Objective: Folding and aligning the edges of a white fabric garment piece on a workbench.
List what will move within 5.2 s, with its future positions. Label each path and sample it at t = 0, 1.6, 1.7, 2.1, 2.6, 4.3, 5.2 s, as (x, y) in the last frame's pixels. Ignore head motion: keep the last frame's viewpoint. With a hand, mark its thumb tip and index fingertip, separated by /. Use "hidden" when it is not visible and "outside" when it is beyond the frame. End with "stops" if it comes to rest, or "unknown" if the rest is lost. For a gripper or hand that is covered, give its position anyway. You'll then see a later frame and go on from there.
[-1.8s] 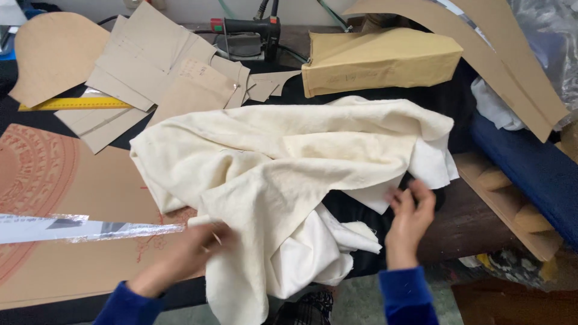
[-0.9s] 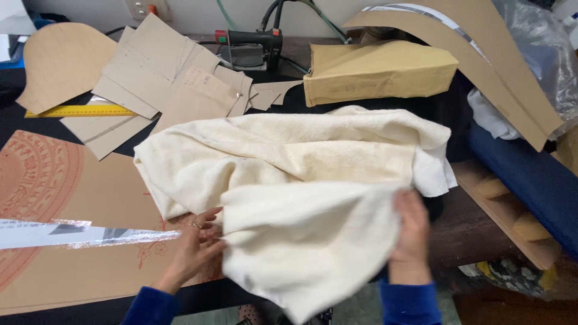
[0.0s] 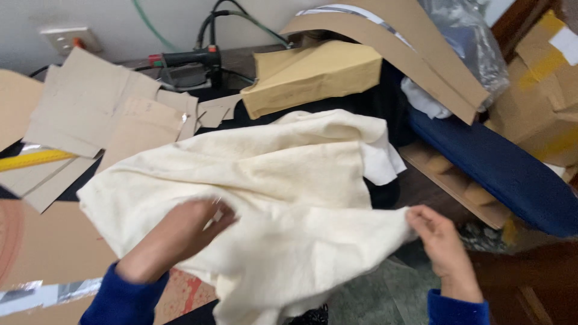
cream-white fabric piece: (262, 208) outside outside hidden hidden hidden hidden

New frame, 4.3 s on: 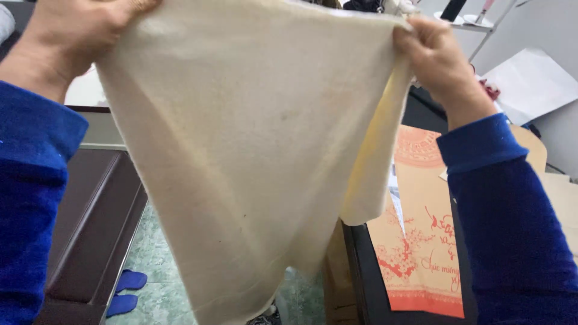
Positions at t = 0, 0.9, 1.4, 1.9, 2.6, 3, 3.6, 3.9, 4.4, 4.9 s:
cream-white fabric piece: (257, 149) (291, 164) (300, 192) (305, 188) (307, 184) (312, 186) (307, 197) (322, 178) (314, 180) (300, 220)
left hand: outside (206, 64)/(223, 64) (273, 112)/(267, 113) (293, 118)/(279, 111) (302, 108)/(303, 122) (315, 124)/(317, 124) (313, 135)/(312, 130) (291, 176)/(275, 164) (217, 173)/(230, 164) (330, 185)/(325, 139)
right hand: (395, 30)/(401, 47) (349, 90)/(346, 96) (348, 86)/(354, 103) (341, 101)/(344, 112) (311, 131)/(310, 126) (325, 120)/(323, 113) (321, 132)/(321, 128) (361, 94)/(361, 89) (388, 78)/(385, 78) (335, 149)/(334, 152)

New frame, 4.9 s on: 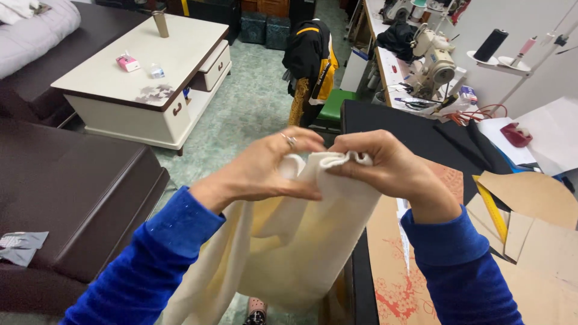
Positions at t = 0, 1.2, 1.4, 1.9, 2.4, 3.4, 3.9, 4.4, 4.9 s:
cream-white fabric piece: (284, 235) (277, 233) (276, 228) (276, 239) (274, 214) (283, 204) (287, 204) (293, 215) (294, 213)
left hand: (319, 203)/(322, 157) (288, 155)/(275, 166) (290, 155)/(287, 170) (298, 183)/(301, 161) (212, 158)/(210, 137) (263, 140)/(259, 143) (262, 138)/(245, 158) (305, 156)/(303, 158) (311, 158)/(297, 158)
right hand: (330, 169)/(329, 171) (295, 185)/(295, 180) (299, 171)/(300, 167) (297, 173)/(297, 165) (348, 137)/(351, 139) (336, 129)/(338, 130) (338, 132)/(341, 134) (313, 150)/(312, 146) (317, 151)/(306, 140)

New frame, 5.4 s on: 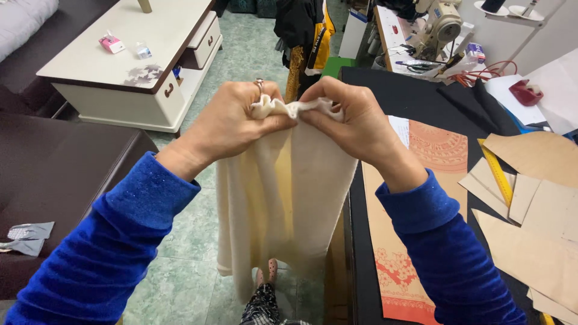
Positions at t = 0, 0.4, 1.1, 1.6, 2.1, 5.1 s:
cream-white fabric piece: (282, 190) (280, 196) (277, 191) (277, 190) (270, 196) (222, 175)
left hand: (295, 123)/(283, 117) (308, 130)/(286, 121) (230, 124)/(254, 121) (310, 134)/(295, 113) (298, 112)/(270, 119) (146, 77)/(117, 83)
right hand: (301, 118)/(295, 103) (295, 126)/(293, 130) (300, 115)/(302, 119) (292, 111)/(303, 118) (272, 95)/(296, 91) (317, 89)/(305, 80)

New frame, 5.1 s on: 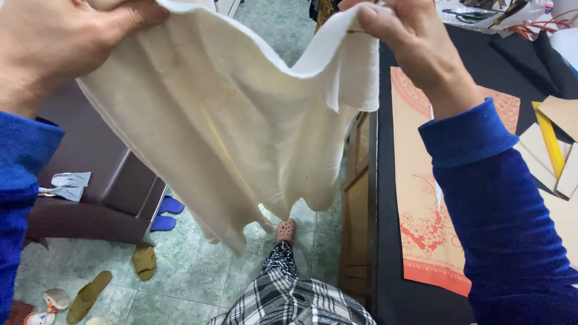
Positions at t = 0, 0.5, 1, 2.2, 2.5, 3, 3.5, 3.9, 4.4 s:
cream-white fabric piece: (248, 122) (247, 122) (258, 146) (307, 174) (306, 176) (302, 180) (308, 189) (307, 192) (301, 187)
left hand: (166, 5)/(135, 12) (178, 18)/(163, 35) (258, 68)/(259, 79) (295, 149)/(294, 137) (287, 137)/(291, 140) (307, 140)/(299, 139) (326, 154)/(319, 140) (327, 162)/(309, 149) (308, 140)/(276, 140)
right hand: (362, 15)/(347, 8) (320, 57)/(313, 28) (244, 112)/(248, 37) (324, 119)/(323, 120) (330, 117)/(323, 116) (314, 126)/(310, 136) (314, 143)/(317, 146) (317, 148)/(314, 152) (323, 133)/(328, 145)

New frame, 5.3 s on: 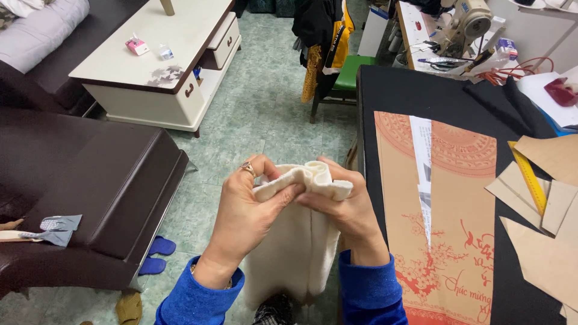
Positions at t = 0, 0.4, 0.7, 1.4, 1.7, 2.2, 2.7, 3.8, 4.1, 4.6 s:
cream-white fabric piece: (291, 239) (292, 235) (290, 234) (270, 204) (276, 204) (276, 213) (283, 214) (261, 214) (264, 215) (281, 224)
left hand: (301, 185)/(274, 190) (299, 203)/(286, 158) (301, 192)/(295, 190) (242, 139)/(241, 137) (236, 133)/(235, 127) (267, 156)/(266, 149) (267, 165)/(271, 155) (222, 127)/(222, 122) (246, 136)/(244, 131) (230, 133)/(229, 127)
right hand: (296, 195)/(316, 194) (306, 192)/(319, 201) (304, 190)/(316, 192) (345, 191)/(361, 189) (345, 190)/(357, 197) (292, 189)/(292, 186) (311, 178)/(309, 176) (315, 217)/(314, 215) (291, 199)/(292, 198) (314, 187)/(322, 179)

